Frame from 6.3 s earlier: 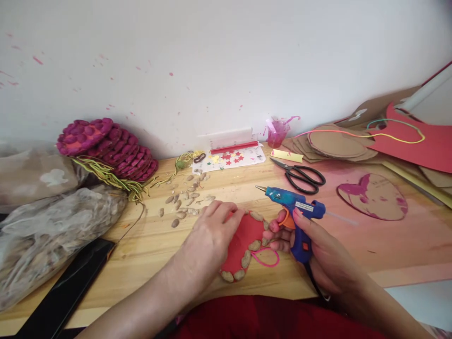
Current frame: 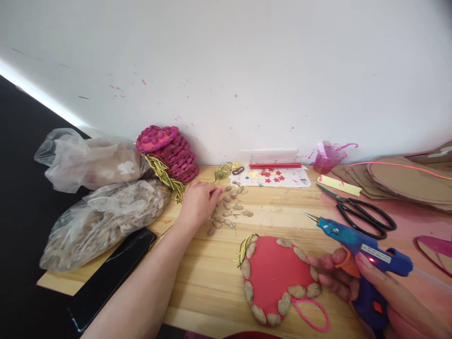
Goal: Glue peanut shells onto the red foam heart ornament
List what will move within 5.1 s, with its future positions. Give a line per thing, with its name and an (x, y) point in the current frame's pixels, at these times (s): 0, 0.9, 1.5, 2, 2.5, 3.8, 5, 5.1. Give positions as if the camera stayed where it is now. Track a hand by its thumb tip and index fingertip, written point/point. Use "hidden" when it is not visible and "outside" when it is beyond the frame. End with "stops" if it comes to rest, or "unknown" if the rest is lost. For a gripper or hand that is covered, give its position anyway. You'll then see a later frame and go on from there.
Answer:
left hand: (220, 189)/(221, 194) (221, 203)/(228, 205) (222, 202)/(223, 202) (241, 206)/(243, 207) (252, 208)/(254, 211) (242, 216)/(243, 220) (243, 215)/(246, 219) (246, 217)/(248, 221)
right hand: (345, 254)/(338, 258) (343, 265)/(340, 255) (344, 259)/(339, 257) (348, 256)/(337, 259) stops

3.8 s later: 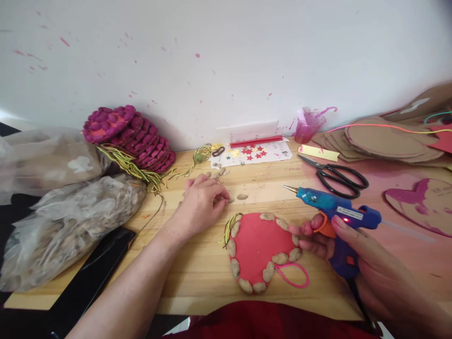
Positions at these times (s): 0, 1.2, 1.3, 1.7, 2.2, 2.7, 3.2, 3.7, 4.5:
blue hot glue gun: (338, 208) (337, 208) (337, 208) (337, 208) (338, 219) (326, 248) (331, 258) (327, 253) (327, 251)
peanut shell: (230, 201) (230, 201) (230, 201) (233, 203) (241, 205) (242, 217) (245, 223) stops
left hand: (223, 198)/(226, 201) (225, 196)/(227, 200) (228, 198)/(230, 202) (231, 201)/(233, 206) (242, 208)/(239, 204) (242, 217)/(240, 210) (245, 222)/(242, 213) stops
right hand: (326, 219)/(314, 225) (327, 217)/(314, 225) (327, 218)/(314, 225) (326, 216)/(317, 225) (327, 234)/(311, 238) (312, 270)/(301, 296) (316, 280)/(303, 310) (312, 275)/(299, 305) (312, 270)/(300, 298)

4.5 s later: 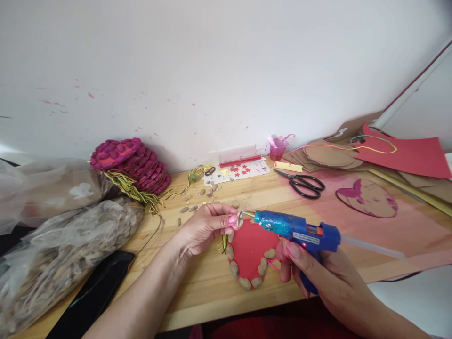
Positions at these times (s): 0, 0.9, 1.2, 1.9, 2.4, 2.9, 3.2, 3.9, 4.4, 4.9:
blue hot glue gun: (296, 230) (296, 230) (295, 230) (295, 235) (293, 237) (292, 238) (293, 238) (294, 237) (294, 227) (296, 205)
right hand: (287, 243)/(285, 271) (288, 243)/(286, 269) (287, 245)/(287, 273) (286, 251)/(285, 273) (284, 254)/(285, 280) (283, 254)/(287, 283) (284, 253)/(289, 284) (286, 255)/(289, 282) (287, 239)/(286, 262) (291, 211)/(285, 220)

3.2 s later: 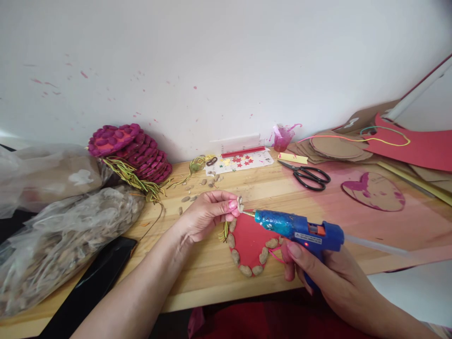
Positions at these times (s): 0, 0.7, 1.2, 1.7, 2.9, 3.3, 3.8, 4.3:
blue hot glue gun: (298, 229) (299, 227) (299, 218) (302, 196) (301, 199) (300, 199) (299, 196) (298, 195)
peanut shell: (240, 204) (240, 205) (240, 205) (245, 208) (249, 210) (249, 209) (246, 208) (245, 211)
left hand: (239, 204)/(235, 202) (240, 204)/(236, 203) (241, 204)/(237, 203) (238, 209)/(242, 210) (241, 211)/(244, 218) (241, 209)/(244, 219) (232, 215)/(242, 203) (241, 240)/(250, 219)
right hand: (288, 243)/(291, 273) (289, 245)/(292, 271) (291, 230)/(289, 252) (296, 201)/(289, 211) (294, 208)/(285, 213) (294, 210)/(283, 213) (294, 203)/(285, 213) (293, 202)/(286, 212)

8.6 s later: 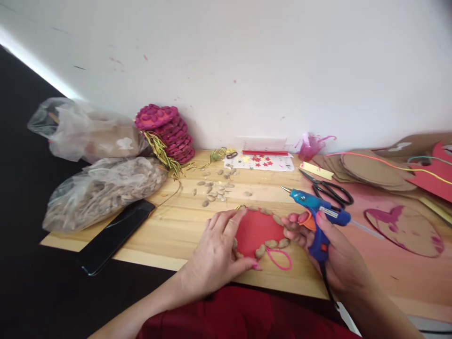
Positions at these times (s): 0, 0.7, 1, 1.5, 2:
blue hot glue gun: (320, 208) (320, 210) (317, 209) (316, 211) (312, 217)
left hand: (258, 260)/(247, 210) (237, 233)/(239, 223) (235, 207)/(238, 207) (239, 199)/(242, 199) (236, 207)/(242, 205)
right hand: (315, 212)/(303, 217) (314, 213)/(302, 218) (312, 214)/(300, 221) (307, 217)/(297, 225) (299, 223)/(290, 230)

